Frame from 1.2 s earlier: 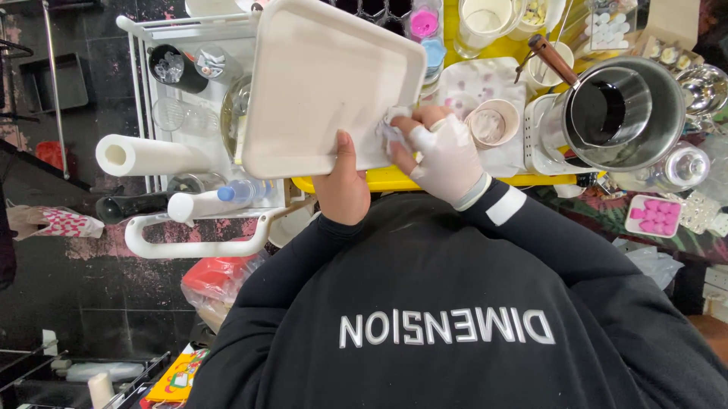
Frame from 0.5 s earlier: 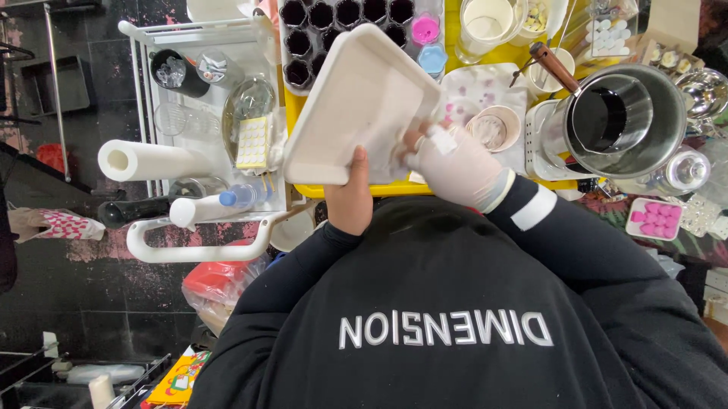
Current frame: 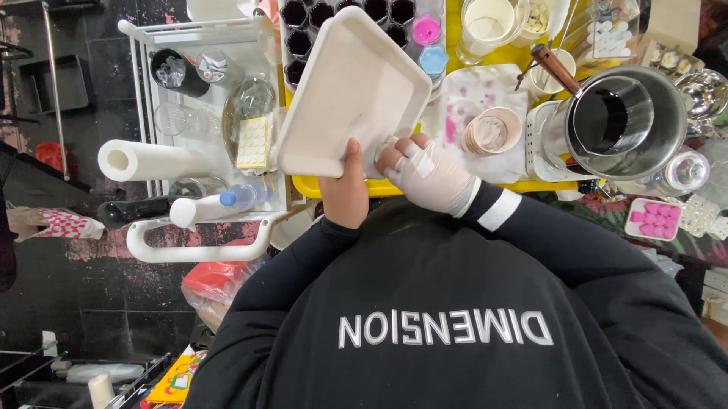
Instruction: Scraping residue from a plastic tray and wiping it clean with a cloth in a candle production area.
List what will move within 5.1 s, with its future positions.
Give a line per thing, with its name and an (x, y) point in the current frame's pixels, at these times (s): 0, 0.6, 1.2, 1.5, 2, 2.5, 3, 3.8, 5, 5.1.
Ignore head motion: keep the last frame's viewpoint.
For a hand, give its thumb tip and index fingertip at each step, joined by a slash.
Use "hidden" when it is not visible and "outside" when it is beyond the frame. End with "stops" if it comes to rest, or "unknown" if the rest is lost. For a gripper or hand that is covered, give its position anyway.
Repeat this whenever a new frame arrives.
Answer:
white plastic tray: (353, 100) (351, 100) (333, 100) (337, 101) (330, 97) (343, 105) (336, 109) (342, 121) (386, 100) (385, 100)
crumpled white wiping cloth: (386, 155) (388, 157) (418, 105) (410, 116) (386, 147) (411, 96) (382, 156) (476, 110) (492, 123) (490, 121)
left hand: (352, 145)/(350, 135) (353, 146)/(351, 137) (346, 142)/(343, 132) (347, 143)/(347, 133) (339, 143)/(341, 131) (358, 148)/(356, 136) (342, 150)/(341, 136) (308, 137)/(331, 122) (361, 126)/(359, 130) (362, 134)/(361, 134)
right hand: (397, 176)/(385, 163) (403, 175)/(390, 161) (427, 113)/(418, 104) (430, 113)/(428, 98) (400, 168)/(395, 142) (415, 117)/(422, 99) (381, 173)/(391, 162) (488, 122)/(478, 117) (507, 130)/(498, 135) (505, 128)/(497, 133)

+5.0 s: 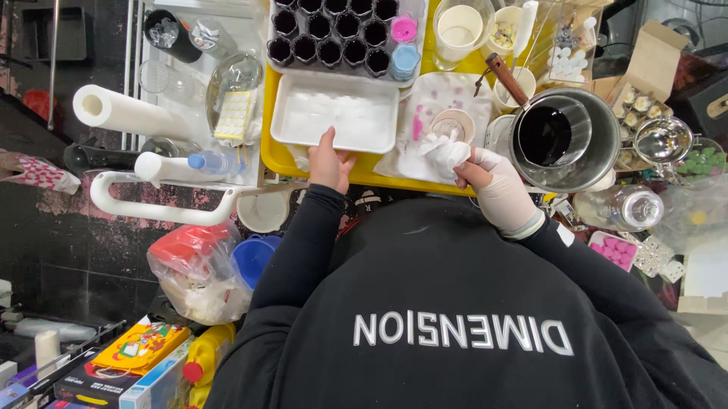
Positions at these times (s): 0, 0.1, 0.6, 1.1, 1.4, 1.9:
crumpled white wiping cloth: (446, 155) (445, 152) (398, 166) (376, 171) (376, 169) (387, 165)
small white tissue scrap: (299, 157) (299, 157) (299, 157) (318, 166) (319, 165) (288, 151)
left hand: (327, 129)/(327, 132) (327, 137)/(327, 137) (335, 159)/(312, 170) (339, 154)/(315, 164) (337, 164)/(312, 156) (280, 156)/(282, 138)
right hand: (459, 164)/(451, 167) (458, 162)/(450, 165) (408, 173)/(412, 169) (376, 178)/(390, 173) (375, 174)/(390, 169) (389, 168)/(400, 166)

